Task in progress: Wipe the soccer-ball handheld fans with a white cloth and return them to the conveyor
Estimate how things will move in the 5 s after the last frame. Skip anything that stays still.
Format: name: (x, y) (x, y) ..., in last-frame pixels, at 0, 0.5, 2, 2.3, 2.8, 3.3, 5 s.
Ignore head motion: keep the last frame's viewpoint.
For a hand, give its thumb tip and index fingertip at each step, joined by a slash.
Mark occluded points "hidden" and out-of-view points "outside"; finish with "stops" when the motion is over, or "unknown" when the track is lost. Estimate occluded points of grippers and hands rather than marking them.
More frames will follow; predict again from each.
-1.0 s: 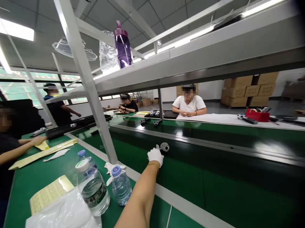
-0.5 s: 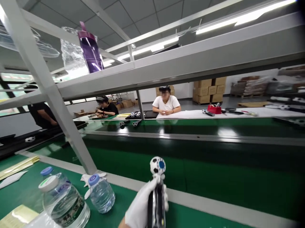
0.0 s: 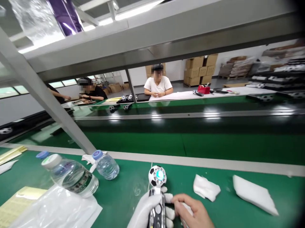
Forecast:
soccer-ball handheld fan: (157, 196) (176, 204) (178, 200) (181, 202) (183, 209) (168, 210) (174, 206)
crumpled white cloth: (206, 188) (200, 183) (204, 186) (205, 186) (206, 187) stops
folded white cloth pad: (254, 194) (254, 194) (254, 194) (254, 194) (254, 194) (254, 194) (249, 185)
small white wiping cloth: (186, 208) hidden hidden (196, 183) (197, 199) (174, 191) hidden
left hand: (159, 193)/(161, 188) (176, 198)/(181, 203) (185, 216)/(183, 208) (187, 220)/(186, 210) (195, 227)/(187, 221) (171, 202)/(179, 216) (173, 199)/(184, 211)
right hand: (174, 200)/(169, 205) (202, 185)/(200, 183) (207, 180)/(203, 170) (185, 180)/(177, 174) (169, 176)/(161, 178) (163, 169)/(157, 165) (253, 195)/(243, 187)

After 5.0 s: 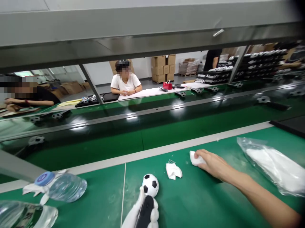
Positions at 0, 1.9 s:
right hand: (202, 164)/(196, 160) (144, 191)/(134, 187)

